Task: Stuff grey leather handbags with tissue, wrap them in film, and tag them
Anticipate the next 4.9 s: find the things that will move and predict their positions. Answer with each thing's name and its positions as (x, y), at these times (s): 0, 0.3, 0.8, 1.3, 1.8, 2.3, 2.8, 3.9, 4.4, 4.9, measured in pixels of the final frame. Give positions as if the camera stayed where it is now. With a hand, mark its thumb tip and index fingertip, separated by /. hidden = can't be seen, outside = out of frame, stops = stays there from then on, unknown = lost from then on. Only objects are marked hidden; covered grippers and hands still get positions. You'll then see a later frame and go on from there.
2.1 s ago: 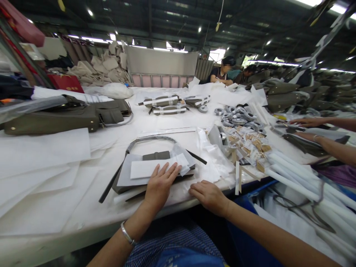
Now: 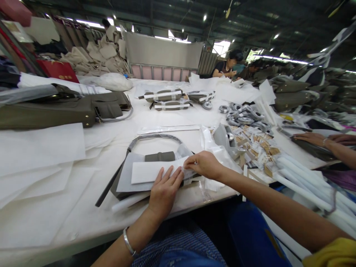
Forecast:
right hand: (186, 165)/(184, 167) (185, 167)/(185, 167) (183, 164)/(183, 162) (237, 137)/(237, 142) (247, 135)/(245, 138) unknown

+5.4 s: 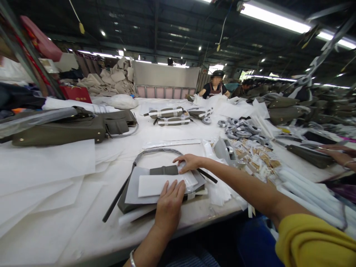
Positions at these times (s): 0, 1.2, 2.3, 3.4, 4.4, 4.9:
grey leather handbag with white padding: (162, 185) (165, 184) (160, 174) (157, 176) (147, 159) (172, 163)
clear plastic film strip: (189, 182) (188, 176) (179, 156) (177, 158) (159, 144) (187, 155)
clear plastic film strip: hidden hidden (218, 184) (214, 190) (155, 190) (151, 217)
left hand: (177, 195)/(185, 183) (148, 205)/(156, 190) (150, 199)/(150, 183) (150, 199)/(148, 183) (136, 188)/(124, 173) (149, 190)/(150, 175)
right hand: (180, 175)/(173, 163) (188, 194)/(182, 186) (215, 179)/(211, 169) (211, 188)/(206, 183) (161, 172)/(160, 164) (163, 208)/(156, 199)

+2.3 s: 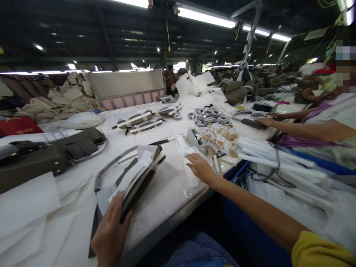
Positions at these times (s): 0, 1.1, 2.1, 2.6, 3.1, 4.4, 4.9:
grey leather handbag with white padding: (132, 180) (129, 184) (115, 172) (140, 166) (151, 185) (153, 191) (158, 189)
clear plastic film strip: (148, 157) (146, 160) (124, 153) (152, 154) (173, 177) hidden (177, 175)
clear plastic film strip: (190, 169) (186, 176) (137, 197) (134, 223) (143, 234) (135, 175) (137, 198)
left hand: (128, 208)/(121, 192) (127, 208)/(119, 194) (109, 203)/(89, 194) (122, 200)/(116, 185) (132, 209)/(137, 196) (147, 219)/(155, 205) (150, 219)/(154, 205)
right hand: (186, 166)/(182, 159) (183, 174)/(180, 172) (139, 178)/(137, 171) (144, 210)/(136, 205) (155, 225)/(141, 222) (126, 169)/(128, 168) (136, 193)/(131, 195)

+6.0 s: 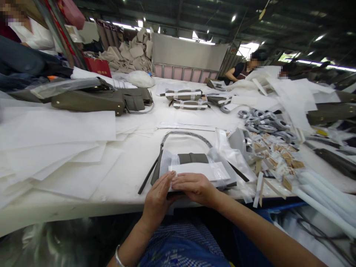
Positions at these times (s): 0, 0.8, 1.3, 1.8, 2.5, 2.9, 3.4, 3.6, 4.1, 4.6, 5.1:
clear plastic film strip: (174, 166) (176, 176) (178, 170) (175, 176) (177, 177) (177, 203) (181, 204) (180, 204) (183, 204) (183, 190) (179, 177)
left hand: (178, 192)/(173, 173) (177, 191)/(183, 178) (179, 191)/(188, 178) (177, 191)/(187, 177) (177, 191)/(188, 177) (179, 192)/(187, 178) (177, 190)/(187, 178) (178, 190)/(187, 177) (177, 190)/(187, 178) (178, 190)/(186, 179) (176, 192)/(181, 188)
right hand: (181, 189)/(172, 191) (178, 221)/(175, 220) (195, 187)/(187, 176) (175, 218)/(168, 216) (176, 206)/(173, 208) (181, 209)/(179, 210) (190, 215)/(183, 214) (186, 215)/(181, 214) (190, 214)/(183, 218) (193, 197)/(186, 200) (183, 174)/(180, 175)

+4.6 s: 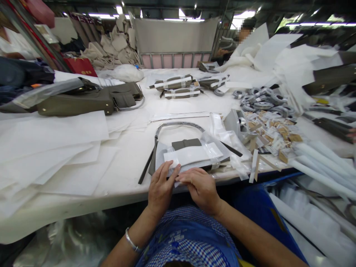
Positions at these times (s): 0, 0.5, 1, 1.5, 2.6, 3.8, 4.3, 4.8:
grey leather handbag with white padding: (187, 156) (184, 156) (184, 155) (186, 156) (187, 154) (182, 156) (181, 156) (178, 156)
clear plastic film strip: (212, 152) (208, 151) (208, 149) (211, 150) (213, 149) (204, 147) hidden hidden
clear plastic film strip: (177, 177) (172, 165) (176, 163) (174, 163) (175, 162) (171, 163) stops
left hand: (174, 177)/(180, 166) (171, 179)/(175, 174) (172, 181)/(176, 171) (173, 181)/(178, 168) (174, 182)/(179, 170) (170, 179)/(174, 168) stops
right hand: (185, 181)/(179, 185) (176, 162)/(173, 163) (172, 163)/(176, 161) (238, 132)/(237, 126) (260, 145)/(258, 150) (191, 181)/(198, 175) (175, 170)/(178, 164) (173, 170)/(175, 163)

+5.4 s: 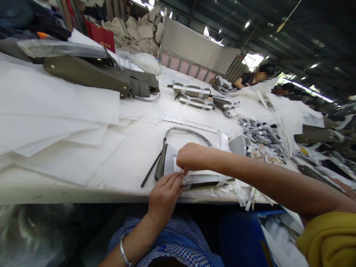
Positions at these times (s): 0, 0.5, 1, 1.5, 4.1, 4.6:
clear plastic film strip: hidden (220, 168) (224, 175) hidden hidden hidden
right hand: (185, 171)/(185, 169) (180, 165)/(182, 155) (180, 161)/(174, 144) (180, 148)/(178, 150) (289, 155)/(284, 157) (291, 145)/(289, 146)

